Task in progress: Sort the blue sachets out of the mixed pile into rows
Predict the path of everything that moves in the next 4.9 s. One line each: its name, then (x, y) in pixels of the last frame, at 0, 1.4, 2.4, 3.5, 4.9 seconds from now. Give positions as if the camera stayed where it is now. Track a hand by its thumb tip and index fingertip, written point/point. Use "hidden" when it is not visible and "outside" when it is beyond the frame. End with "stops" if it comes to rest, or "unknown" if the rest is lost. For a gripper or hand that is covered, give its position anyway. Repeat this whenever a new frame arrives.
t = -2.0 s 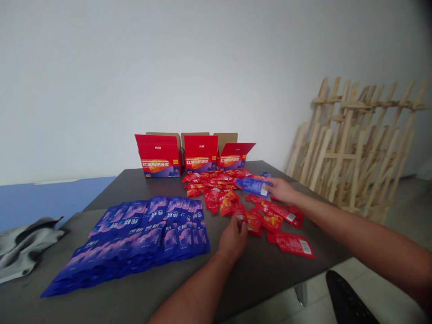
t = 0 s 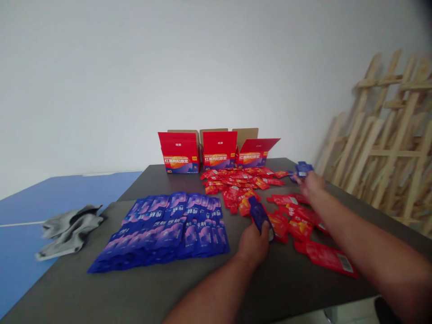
blue sachet: (260, 217) (238, 232) (161, 225) hidden hidden
blue sachet: hidden (248, 196) (244, 198) (238, 207) (185, 198)
left hand: (267, 223)/(269, 229) (237, 213)/(236, 217) (173, 220)/(159, 218) (232, 220)/(233, 208) (195, 198)/(184, 195)

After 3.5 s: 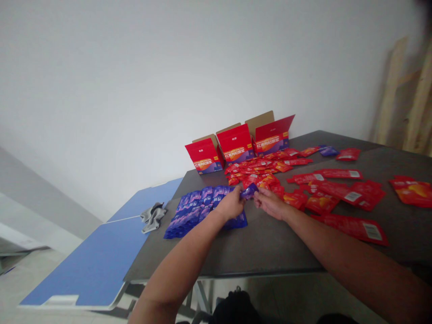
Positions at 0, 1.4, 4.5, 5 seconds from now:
blue sachet: (249, 191) (211, 190) hidden hidden
blue sachet: (328, 150) (328, 150) (277, 195) (271, 191)
left hand: (245, 201)/(246, 192) (218, 189)/(210, 187) (265, 191)/(280, 191) unknown
right hand: (255, 192)/(255, 196) (254, 193)/(255, 197) (271, 177)/(271, 182) unknown

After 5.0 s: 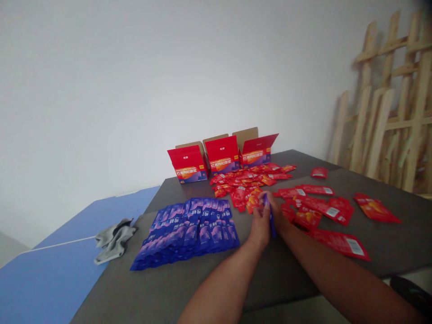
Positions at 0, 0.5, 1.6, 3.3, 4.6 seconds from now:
blue sachet: (264, 206) (260, 201) (185, 207) hidden hidden
bunch of red sachets: (302, 216) (302, 216) (302, 216) (302, 216) (235, 198)

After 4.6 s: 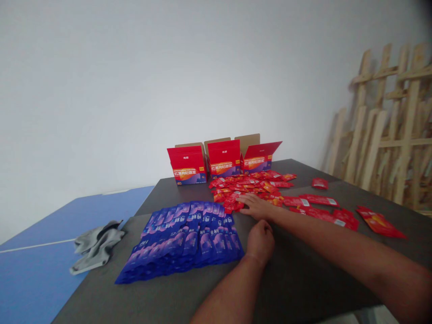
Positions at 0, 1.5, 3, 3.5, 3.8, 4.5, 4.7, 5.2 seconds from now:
bunch of red sachets: (238, 203) (228, 201) (252, 200) (235, 197) (239, 198) (236, 198) (242, 198) (242, 198)
bunch of red sachets with barcodes: (331, 216) (331, 216) (331, 216) (331, 216) (331, 216) (331, 216) (331, 216) (314, 214)
right hand: (248, 213)/(241, 213) (240, 209)/(223, 205) (256, 206)/(247, 193) (238, 205)/(238, 191) (255, 208)/(262, 191) (242, 203)/(252, 190) (255, 207)/(263, 191) (308, 204)/(312, 202)

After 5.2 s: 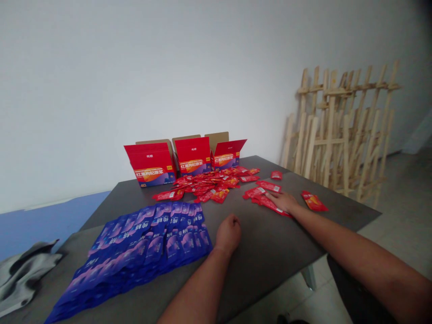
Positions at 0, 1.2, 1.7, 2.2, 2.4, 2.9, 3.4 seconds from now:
red sachet with orange picture: (313, 202) (313, 202) (313, 202) (302, 196) (281, 199) (245, 218) (242, 213)
bunch of red sachets with barcodes: (271, 202) (232, 204) (222, 205) stops
red sachet with barcode: (269, 186) (245, 190) (236, 192) stops
left hand: (235, 225)/(239, 226) (239, 227)/(244, 222) (236, 225)/(239, 220) (238, 223)/(242, 224) (239, 224)/(243, 224) (249, 223)/(243, 215) (241, 216)/(238, 215)
right hand: (267, 195)/(271, 193) (254, 191)/(255, 188) (247, 193)/(247, 191) (296, 196)/(306, 194) (276, 199)/(280, 190) (238, 210)/(240, 204) (248, 203)/(248, 201)

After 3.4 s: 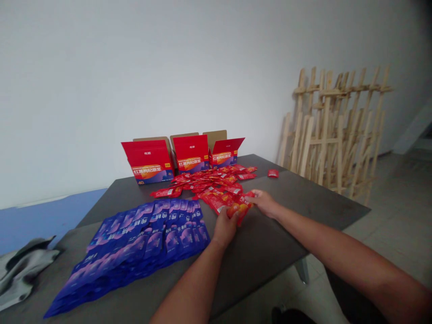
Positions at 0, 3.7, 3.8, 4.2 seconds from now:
red sachet with orange picture: (240, 209) (276, 190) stops
red sachet: (273, 174) hidden hidden (245, 190)
left hand: (239, 213)/(235, 212) (240, 223)/(242, 223) (239, 223)/(242, 223) (239, 214)/(241, 217)

